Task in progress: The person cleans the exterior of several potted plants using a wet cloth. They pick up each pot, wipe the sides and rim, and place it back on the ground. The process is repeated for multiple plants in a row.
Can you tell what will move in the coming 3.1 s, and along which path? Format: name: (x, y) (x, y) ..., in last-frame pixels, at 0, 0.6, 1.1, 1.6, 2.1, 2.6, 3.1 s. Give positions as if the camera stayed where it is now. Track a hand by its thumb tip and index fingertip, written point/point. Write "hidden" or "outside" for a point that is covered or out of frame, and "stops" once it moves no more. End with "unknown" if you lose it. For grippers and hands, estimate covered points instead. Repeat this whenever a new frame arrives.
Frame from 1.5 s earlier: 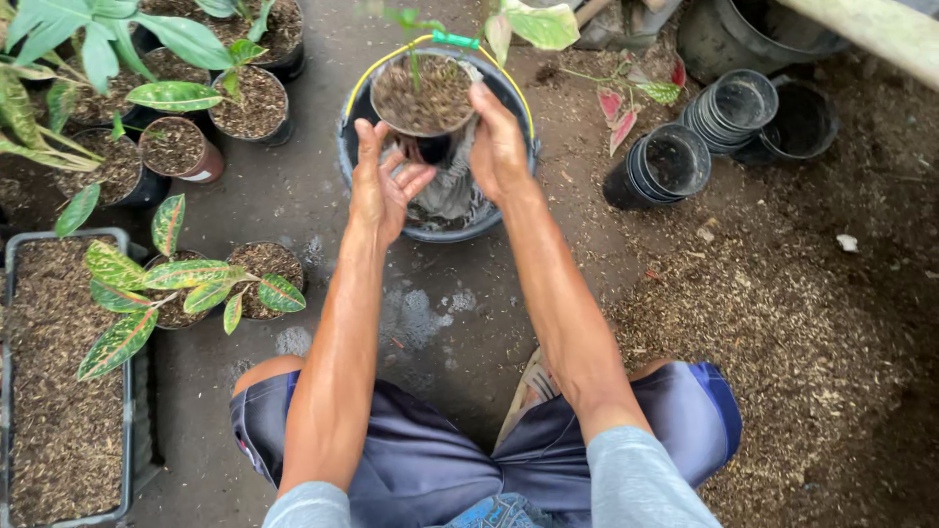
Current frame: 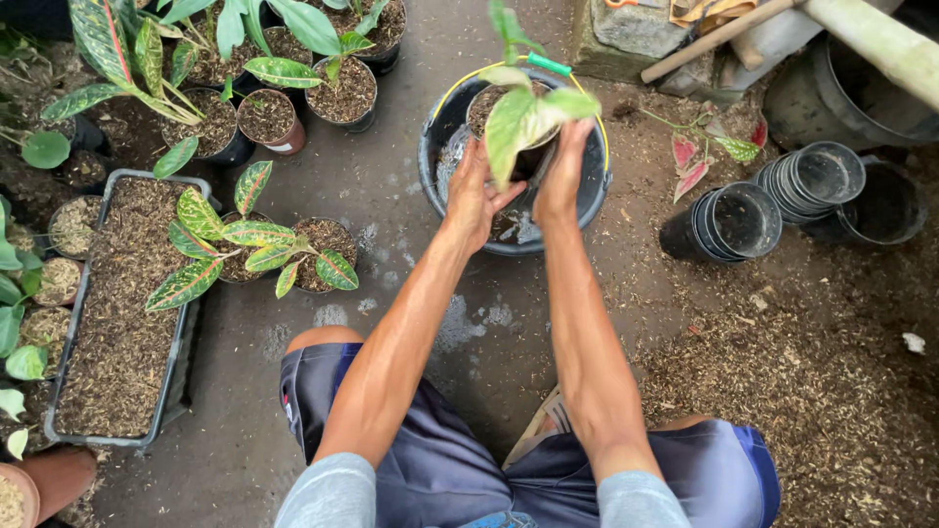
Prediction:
black pot with variegated plant: (514, 129) (531, 142) (531, 127) (505, 124) (523, 136) (468, 108) (510, 140)
wet gray cloth: (540, 176) (560, 140) (577, 107) (541, 151) (525, 174) (514, 191) (556, 117)
left hand: (479, 137)/(491, 128) (488, 145)/(518, 146) (499, 144)/(495, 135) (476, 144)/(493, 148) (478, 145)/(500, 149) (420, 120)/(465, 125) (470, 147)/(491, 150)
right hand: (579, 123)/(561, 95) (606, 103)/(550, 101) (595, 117)/(570, 91) (541, 161)/(547, 122) (545, 110)/(516, 115) (516, 162)/(518, 173) (597, 127)/(547, 103)

